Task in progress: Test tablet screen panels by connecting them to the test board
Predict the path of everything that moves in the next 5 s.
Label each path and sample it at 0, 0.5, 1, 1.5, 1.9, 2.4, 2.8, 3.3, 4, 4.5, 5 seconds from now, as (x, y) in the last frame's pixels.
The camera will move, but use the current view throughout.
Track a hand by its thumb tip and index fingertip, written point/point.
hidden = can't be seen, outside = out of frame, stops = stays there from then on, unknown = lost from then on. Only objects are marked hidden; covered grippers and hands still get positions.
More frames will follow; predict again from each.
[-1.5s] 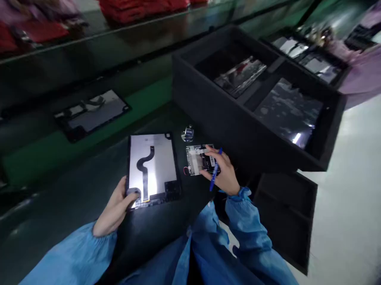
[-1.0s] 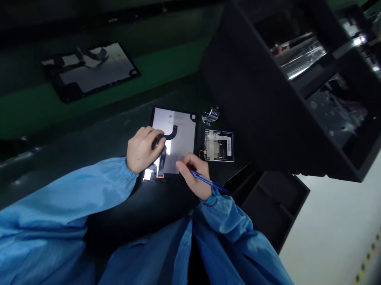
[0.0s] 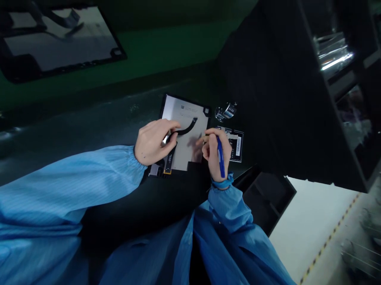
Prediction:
tablet screen panel: (182, 136) (182, 136) (182, 136) (182, 136) (182, 136) (182, 136) (182, 136) (182, 136) (188, 141) (201, 147) (167, 140)
blue pen: (221, 157) (244, 156) (237, 152) (235, 161) (234, 161) (233, 161) (231, 159) (234, 163) (225, 170) (248, 165) (238, 159)
test circuit board: (230, 145) (230, 145) (223, 149) (220, 157) (221, 157) (221, 157) (222, 157) (229, 161) stops
left hand: (174, 133)/(182, 129) (209, 150)/(215, 140) (207, 147)/(209, 143) (206, 154)/(206, 152) (206, 154)/(206, 152) (206, 155)/(206, 153) (207, 154)/(207, 152) (198, 147)/(198, 130) (172, 118)/(194, 122) (169, 129)/(183, 133) (148, 127)/(165, 123)
right hand: (209, 134)/(204, 135) (224, 141)/(226, 138) (230, 138)/(231, 131) (228, 143)/(226, 141) (229, 144)/(226, 141) (227, 145)/(226, 141) (217, 150)/(224, 140) (209, 164)/(225, 137) (203, 183)/(215, 135) (235, 146)/(229, 130) (235, 148)/(229, 147)

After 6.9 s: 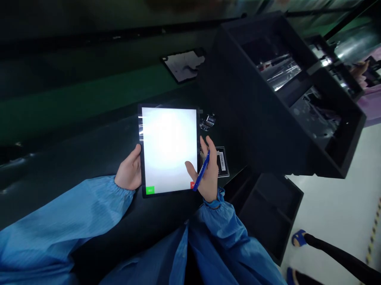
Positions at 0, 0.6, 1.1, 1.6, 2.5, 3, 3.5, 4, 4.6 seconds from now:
tablet screen panel: (170, 150) (175, 155) (178, 155) (176, 166) (175, 163) (177, 159) (173, 156) (176, 152) (176, 152)
blue pen: (202, 170) (217, 137) (233, 187) (222, 154) (210, 121) (207, 124) (219, 120) (227, 120) (220, 119)
left hand: (140, 144)/(156, 142) (147, 147)/(165, 148) (147, 148)/(164, 149) (156, 153)/(172, 153) (151, 144)/(164, 145) unknown
right hand: (186, 163)/(207, 137) (207, 118)/(211, 131) (206, 177)/(213, 179) (184, 149)/(197, 161) (200, 111)/(192, 106) (197, 114)/(189, 112) (215, 106)/(199, 101) (221, 105)/(209, 103) (212, 110)/(203, 99)

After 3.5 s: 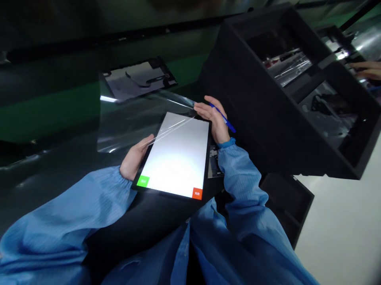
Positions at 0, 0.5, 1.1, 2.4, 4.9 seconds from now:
tablet screen panel: (176, 154) (179, 150) (179, 149) (179, 152) (151, 119)
blue pen: (223, 118) (231, 118) (224, 117) (187, 157) (225, 133)
right hand: (218, 104)/(203, 99) (224, 103)/(212, 101) (215, 108)/(206, 97) (178, 172)/(169, 145) (215, 132)/(219, 114)

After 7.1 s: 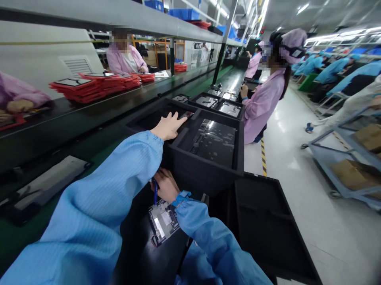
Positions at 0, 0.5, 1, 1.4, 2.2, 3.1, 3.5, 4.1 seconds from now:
tablet screen panel: (176, 121) (162, 73) (138, 155) (116, 231) stops
blue pen: (155, 192) (155, 189) (158, 183) (166, 205) (134, 260) (124, 213) (147, 218) (167, 215)
left hand: (176, 131)/(187, 117) (159, 102)/(155, 91) unknown
right hand: (152, 183)/(147, 175) (151, 184)/(146, 175) (153, 179)/(147, 171) (154, 193)/(147, 188) (109, 259)/(120, 266) (101, 224)/(115, 214) (128, 227)/(139, 221) (152, 206)/(153, 207)

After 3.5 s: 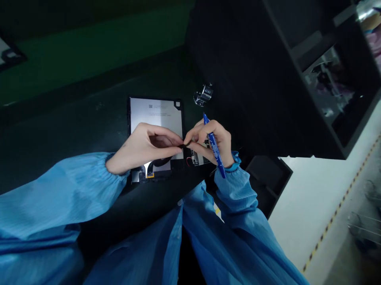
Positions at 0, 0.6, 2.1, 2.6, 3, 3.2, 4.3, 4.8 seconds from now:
tablet screen panel: (157, 139) (157, 139) (157, 139) (154, 141) (209, 135) (190, 140) (151, 141) (157, 137)
blue pen: (214, 146) (213, 151) (210, 151) (195, 158) (249, 149) (235, 145) (222, 147) (201, 157)
left hand: (183, 150)/(184, 143) (182, 149)/(182, 149) (174, 151)/(173, 135) (107, 135)/(125, 135) (178, 140)/(193, 139) (142, 124)/(157, 123) (118, 127)/(139, 125) (118, 129)/(145, 128)
right hand: (188, 142)/(199, 143) (201, 134)/(200, 136) (189, 147)/(190, 132) (184, 177)/(182, 129) (229, 136)/(232, 97) (211, 127)/(211, 103) (216, 135)/(215, 142) (189, 145)/(204, 112)

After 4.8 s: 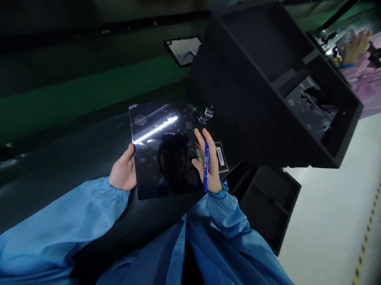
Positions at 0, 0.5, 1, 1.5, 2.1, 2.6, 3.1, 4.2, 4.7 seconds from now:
tablet screen panel: (166, 150) (162, 152) (162, 151) (163, 150) (165, 152) (172, 156) (174, 157) (175, 166) (173, 163)
blue pen: (206, 166) (221, 161) (225, 164) (199, 168) (207, 167) (213, 154) (239, 172) (207, 121) (207, 121)
left hand: (134, 143)/(156, 143) (133, 146)/(152, 142) (131, 150)/(150, 145) (133, 148)/(148, 145) (135, 149)/(149, 148) (142, 151)/(158, 151) (144, 151)/(159, 150) (149, 147)/(167, 148) unknown
right hand: (195, 156)/(206, 129) (217, 149)/(213, 151) (214, 150)/(215, 145) (188, 159)/(201, 132) (190, 153)/(205, 129) (196, 135)/(201, 142) (215, 162)/(222, 166) (195, 107)/(188, 104) (194, 109)/(187, 104)

